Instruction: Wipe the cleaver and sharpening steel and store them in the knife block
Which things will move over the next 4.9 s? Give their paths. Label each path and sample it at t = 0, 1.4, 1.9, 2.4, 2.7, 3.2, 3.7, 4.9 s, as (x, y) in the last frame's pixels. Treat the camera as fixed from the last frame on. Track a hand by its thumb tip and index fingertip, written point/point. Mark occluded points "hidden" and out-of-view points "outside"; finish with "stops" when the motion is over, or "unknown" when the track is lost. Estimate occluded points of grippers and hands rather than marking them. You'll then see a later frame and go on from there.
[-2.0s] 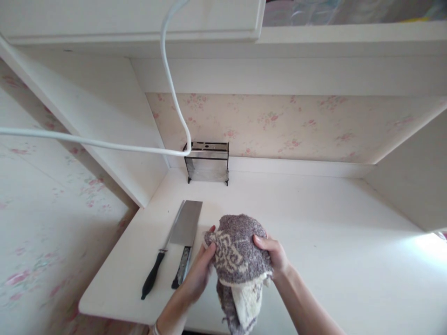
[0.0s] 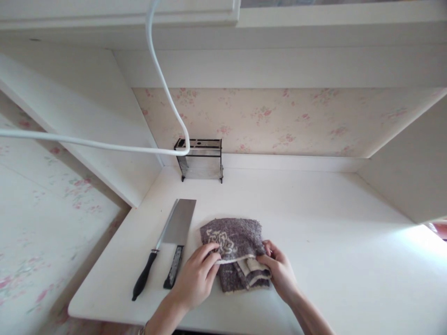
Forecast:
purple-brown patterned towel: (234, 249) (233, 244) (225, 236) (226, 242) (222, 249) (229, 255) (231, 255) (221, 263)
left hand: (216, 264)/(222, 260) (233, 279)/(238, 271) (223, 264)/(233, 263) (201, 243)/(206, 236) (215, 241)/(208, 228) (216, 235)/(210, 228) (217, 234)/(222, 233) (210, 225)/(211, 231)
right hand: (258, 258)/(271, 258) (257, 275)/(246, 265) (237, 272)/(230, 255) (250, 230)/(251, 221) (225, 242)/(231, 214) (235, 229)/(237, 211) (234, 235)/(242, 213) (232, 233)/(234, 226)

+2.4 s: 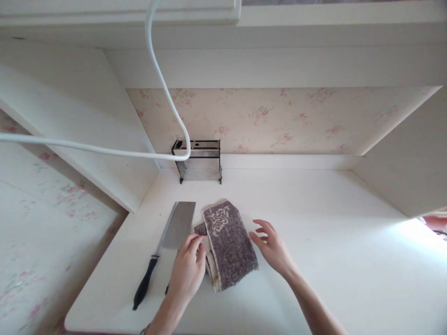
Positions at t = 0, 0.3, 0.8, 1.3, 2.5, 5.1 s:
purple-brown patterned towel: (228, 245) (224, 252) (231, 258) (233, 257) (223, 266) (213, 248)
left hand: (202, 247)/(207, 239) (216, 244)/(209, 231) (218, 238)/(211, 230) (218, 237)/(223, 236) (211, 228)/(212, 234) (133, 244)/(138, 244)
right hand: (252, 231)/(252, 222) (227, 244)/(231, 216) (236, 231)/(238, 213) (236, 237)/(243, 214) (233, 235)/(235, 228) unknown

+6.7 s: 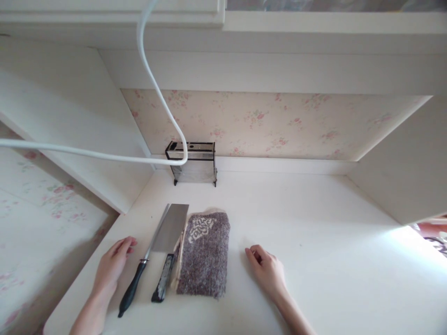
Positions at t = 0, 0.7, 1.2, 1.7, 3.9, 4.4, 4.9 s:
black-framed metal knife block: (193, 164) (193, 164) (193, 164) (193, 164) (238, 160) (251, 167) (248, 164)
left hand: (132, 239)/(133, 240) (131, 240)/(134, 240) (132, 239)/(134, 240) (132, 239)/(134, 240) (213, 150)/(220, 147) unknown
right hand: (249, 249)/(249, 256) (250, 252)/(245, 252) (249, 252)/(245, 252) (249, 251)/(245, 253) (262, 172)/(259, 154) (274, 177)/(272, 160) (272, 173)/(273, 162)

